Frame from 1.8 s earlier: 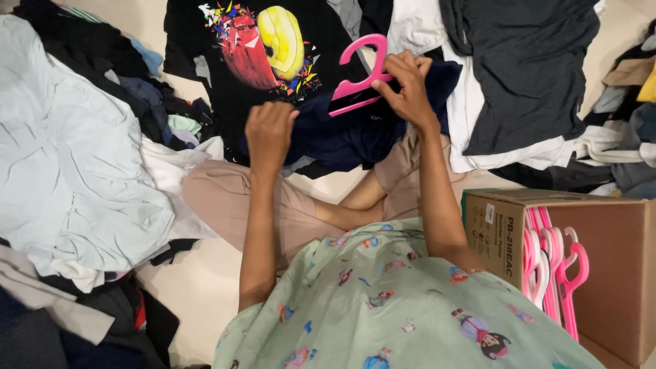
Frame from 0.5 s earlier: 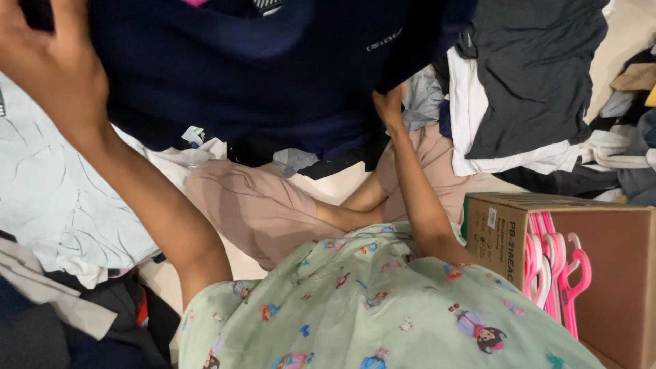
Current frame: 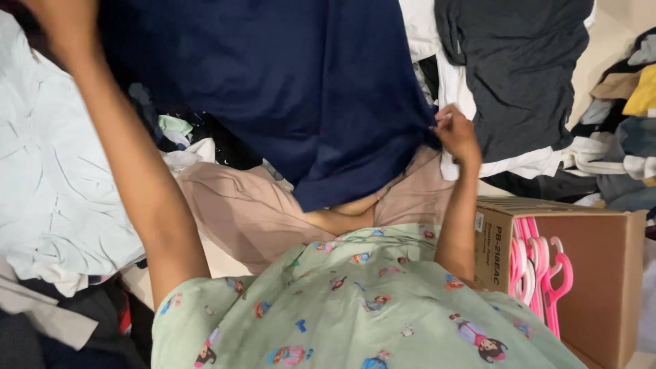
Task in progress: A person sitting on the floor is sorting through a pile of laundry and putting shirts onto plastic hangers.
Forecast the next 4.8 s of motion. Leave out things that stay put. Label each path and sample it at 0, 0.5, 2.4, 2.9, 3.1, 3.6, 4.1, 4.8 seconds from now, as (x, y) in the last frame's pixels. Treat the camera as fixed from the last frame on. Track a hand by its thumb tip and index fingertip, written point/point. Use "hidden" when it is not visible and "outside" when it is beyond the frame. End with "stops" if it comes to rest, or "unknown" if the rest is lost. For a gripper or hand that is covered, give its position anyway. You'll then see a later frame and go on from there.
navy blue T-shirt: (287, 92) (301, 89) (315, 103) (294, 81) (276, 79) (271, 62) (496, 27) (491, 35)
pink plastic hanger: outside outside (315, 20) outside outside outside outside outside
right hand: (424, 133)/(434, 121) (340, 165)/(336, 149) (379, 7)/outside (355, 75)/(388, 41) (296, 153)/(300, 121) (353, 159)/(352, 126) (603, 122)/(616, 105) (486, 128)/(503, 116)

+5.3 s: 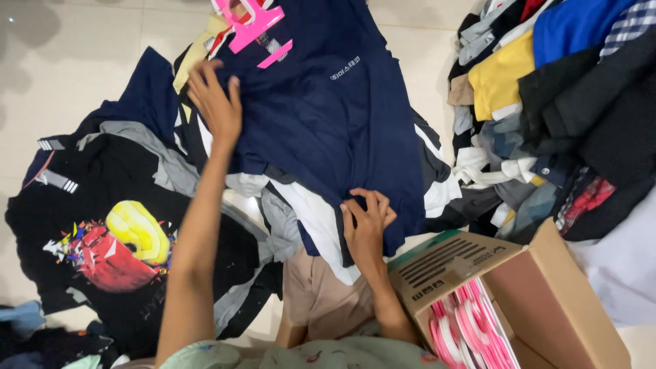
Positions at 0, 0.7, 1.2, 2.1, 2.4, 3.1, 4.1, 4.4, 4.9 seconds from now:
navy blue T-shirt: (323, 111) (311, 126) (316, 133) (320, 138) (329, 168) stops
black T-shirt with red and yellow graphic: (118, 244) (118, 244) (118, 244) (118, 244) (118, 244) (118, 244) (118, 244) (124, 264) (131, 250)
left hand: (232, 77)/(216, 64) (262, 163)/(232, 142) (310, 198)/(302, 184) (335, 235)/(328, 218) (339, 232)/(322, 207) (351, 236)/(344, 209) (206, 299)/(175, 285) (211, 297)/(178, 281) (158, 319)/(143, 309)
right hand: (343, 203)/(341, 210) (396, 202)/(388, 204) (413, 185)/(419, 185) (419, 169)/(420, 170) (410, 173)/(418, 159) (349, 184)/(359, 161) (240, 251)/(233, 249) (227, 246)/(221, 252) (252, 223)/(247, 213)

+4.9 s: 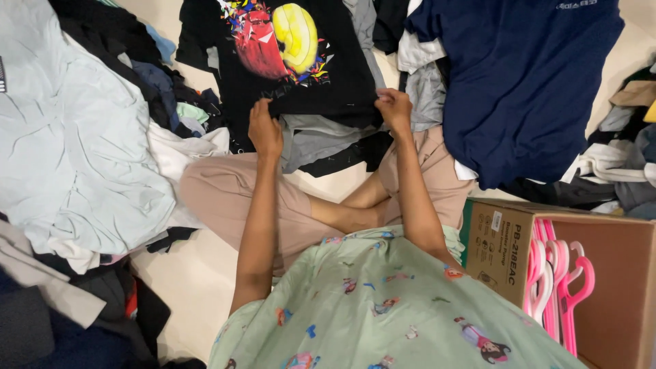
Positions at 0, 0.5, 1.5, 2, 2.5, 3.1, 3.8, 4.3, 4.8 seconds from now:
black T-shirt with red and yellow graphic: (285, 49) (292, 44) (326, 116) (331, 118) (340, 114) (373, 126) (373, 126) (373, 126) (354, 112)
white plastic hanger: hidden hidden hidden hidden hidden hidden hidden (626, 321) (640, 187)
left hand: (272, 121)/(272, 102) (256, 117)/(259, 99) (311, 169)/(303, 149) (322, 184)/(323, 172) (348, 186)/(343, 183) (561, 256)/(571, 251) (541, 291)/(567, 284) (532, 278)/(558, 274) (423, 178)/(429, 168)
right hand: (381, 100)/(382, 88) (405, 67)/(397, 64) (386, 113)/(384, 108) (402, 116)/(402, 110) (429, 151)/(432, 137) (634, 307)/(642, 287) (576, 301)/(560, 306) (643, 367)/(639, 364) outside

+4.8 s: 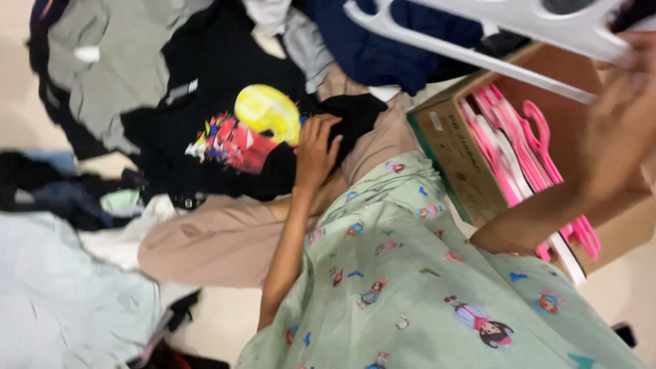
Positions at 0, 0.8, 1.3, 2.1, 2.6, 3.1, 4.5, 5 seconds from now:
black T-shirt with red and yellow graphic: (241, 118) (230, 131) (226, 126) (217, 122) (214, 119) (194, 114) (210, 115) (213, 114)
white plastic hanger: (512, 26) (344, 112) (348, 112) (328, 120) (329, 116) (329, 84) (322, 127) (317, 129)
left hand: (341, 136)/(340, 123) (318, 165)/(309, 165) (264, 142)/(262, 132) (223, 145)/(210, 128) (197, 135)/(201, 143) (77, 102)/(65, 98) (226, 139)/(214, 126) (231, 139)/(223, 136)
right hand: (604, 74)/(592, 42) (360, 73)/(362, 87) (358, 70)/(370, 85) (335, 100)/(338, 90) (304, 115)/(317, 105) (317, 82)/(316, 70) (309, 129)/(311, 114) (302, 136)/(314, 111)

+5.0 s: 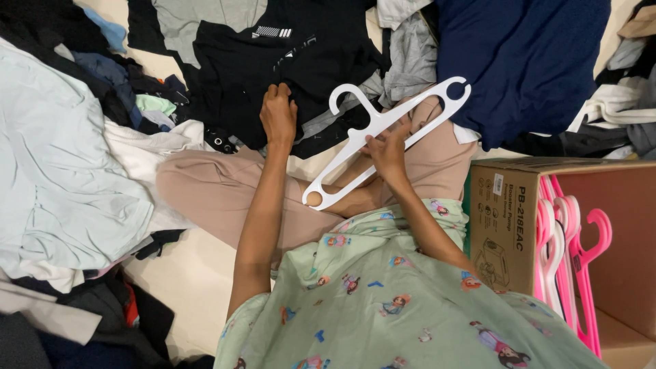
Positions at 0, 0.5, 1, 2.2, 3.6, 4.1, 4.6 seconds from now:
white plastic hanger: (384, 135) (394, 129) (406, 141) (362, 132) (361, 140) stops
left hand: (292, 102)/(288, 96) (306, 93)/(304, 92) (312, 100)/(312, 101) (342, 125)/(352, 119) (335, 132)/(346, 115) (335, 128)/(349, 118) (347, 136)/(360, 126)
right hand: (367, 134)/(390, 117) (389, 137)/(386, 105) (403, 143)/(401, 116) (345, 116)/(345, 74) (364, 130)/(365, 104) (366, 135)/(362, 90) (366, 130)/(355, 84)

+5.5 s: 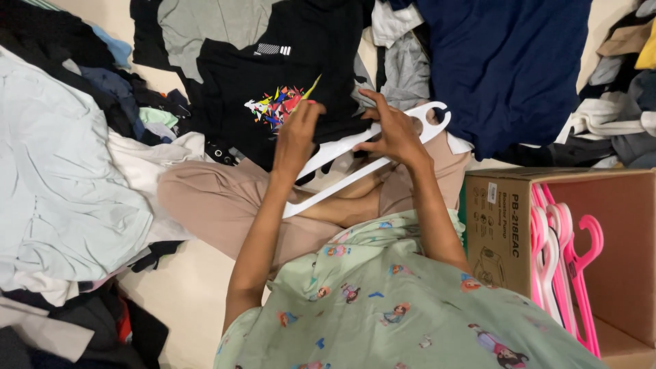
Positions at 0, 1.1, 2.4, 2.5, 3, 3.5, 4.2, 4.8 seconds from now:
white plastic hanger: (359, 154) (376, 142) (362, 154) (361, 155) (363, 167) (349, 174) (338, 167) (349, 162)
left hand: (306, 126)/(323, 109) (245, 86)/(251, 91) (301, 115)/(301, 104) (301, 123)/(302, 107) (315, 132)/(319, 124) (332, 170)/(337, 135) (312, 150)/(322, 130) (298, 155)/(308, 126)
right hand: (357, 151)/(359, 90) (373, 138)/(384, 83) (367, 152)/(362, 88) (367, 154)/(360, 90) (357, 164)/(353, 98) (364, 151)/(345, 95) (355, 145)/(333, 88) (352, 154)/(350, 122)

